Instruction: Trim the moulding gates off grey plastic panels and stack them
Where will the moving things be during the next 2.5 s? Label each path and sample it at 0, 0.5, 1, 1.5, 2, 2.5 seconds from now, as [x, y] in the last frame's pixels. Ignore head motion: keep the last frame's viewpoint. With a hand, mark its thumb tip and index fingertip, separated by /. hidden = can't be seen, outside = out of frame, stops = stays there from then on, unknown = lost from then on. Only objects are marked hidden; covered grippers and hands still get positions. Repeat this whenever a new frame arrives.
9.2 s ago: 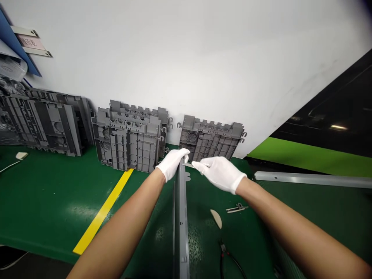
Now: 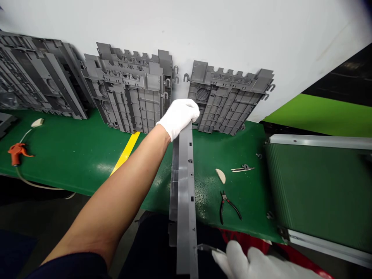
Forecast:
grey plastic panel: [184, 198] [185, 197] [183, 193] [176, 176] [177, 177] [179, 178]
metal trimming knife: hidden hidden [219, 196] [189, 115] [190, 118] [192, 120]
left hand: [196, 118]/[197, 118] [198, 118]/[198, 118] [197, 114]/[201, 116] [184, 85]/[194, 111] [185, 88]/[195, 112] [190, 91]/[197, 113]

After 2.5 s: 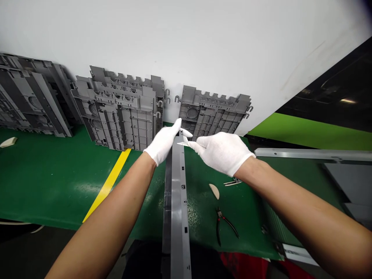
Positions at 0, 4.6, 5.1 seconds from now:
grey plastic panel: [177, 205] hidden [77, 160]
metal trimming knife: [187, 144] hidden [249, 223]

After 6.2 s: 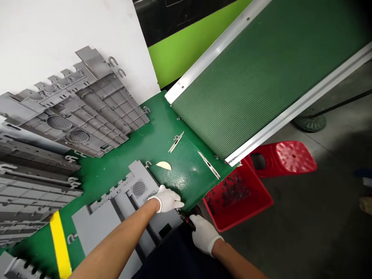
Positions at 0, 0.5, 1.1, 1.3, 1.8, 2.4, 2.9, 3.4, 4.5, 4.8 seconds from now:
grey plastic panel: [125, 221] [126, 224] [127, 225] [127, 226] [126, 226] [125, 227] [132, 221] [130, 230] [126, 227] [125, 227]
red and black side cutters: [187, 221] [188, 220] [187, 218] [187, 219] [186, 219] [194, 212] [194, 212] [156, 180] [152, 177] [152, 176]
grey hook-shaped gate offcut: [180, 209] [182, 212] [181, 210] [181, 211] [181, 209] [184, 190] hidden hidden hidden hidden
left hand: [186, 203]/[175, 208] [185, 204]/[174, 207] [186, 204]/[176, 207] [185, 204]/[176, 207] [185, 203]/[176, 206] [189, 193]/[184, 197] [156, 157]/[151, 163] [157, 166]/[150, 172] [152, 165]/[151, 170] [152, 165]/[150, 170]
right hand: [197, 232]/[190, 224] [188, 223]/[191, 225] [191, 225]/[190, 224] [188, 224]/[189, 223] [188, 222]/[189, 221] [194, 216]/[198, 218] [191, 214]/[193, 223] [154, 182]/[161, 189] [150, 179]/[157, 186] [149, 177]/[157, 184]

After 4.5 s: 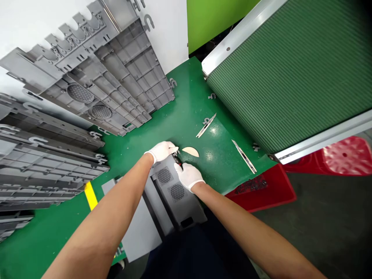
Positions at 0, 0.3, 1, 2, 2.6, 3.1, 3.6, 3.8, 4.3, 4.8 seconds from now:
grey plastic panel: [154, 208] [153, 208] [150, 208] hidden [146, 201] [154, 208] [155, 207] [155, 208] [155, 208] [154, 211]
red and black side cutters: [178, 161] [178, 160] [189, 161] [231, 200] [217, 201] [202, 182] [202, 182] [202, 183] [200, 182] [198, 180]
grey hook-shaped gate offcut: [109, 219] [109, 219] [109, 219] [109, 219] [109, 219] [198, 177] stops
right hand: [176, 164]/[182, 171] [176, 162]/[182, 168] [185, 161]/[191, 169] [226, 208]/[225, 207] [214, 204]/[219, 210] [200, 186]/[206, 189] [200, 186]/[206, 189] [200, 186]/[206, 190] [198, 185]/[206, 187] [196, 184]/[203, 186]

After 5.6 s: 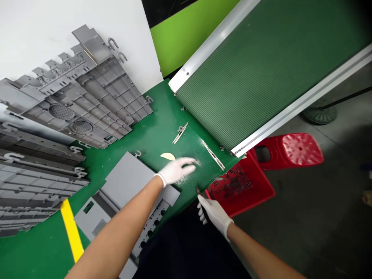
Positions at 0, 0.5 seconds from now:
grey plastic panel: [125, 211] [136, 223]
red and black side cutters: [201, 198] [178, 192]
left hand: [190, 165]/[191, 160] [160, 165]/[157, 170]
right hand: [200, 195]/[198, 208] [175, 197]/[177, 195]

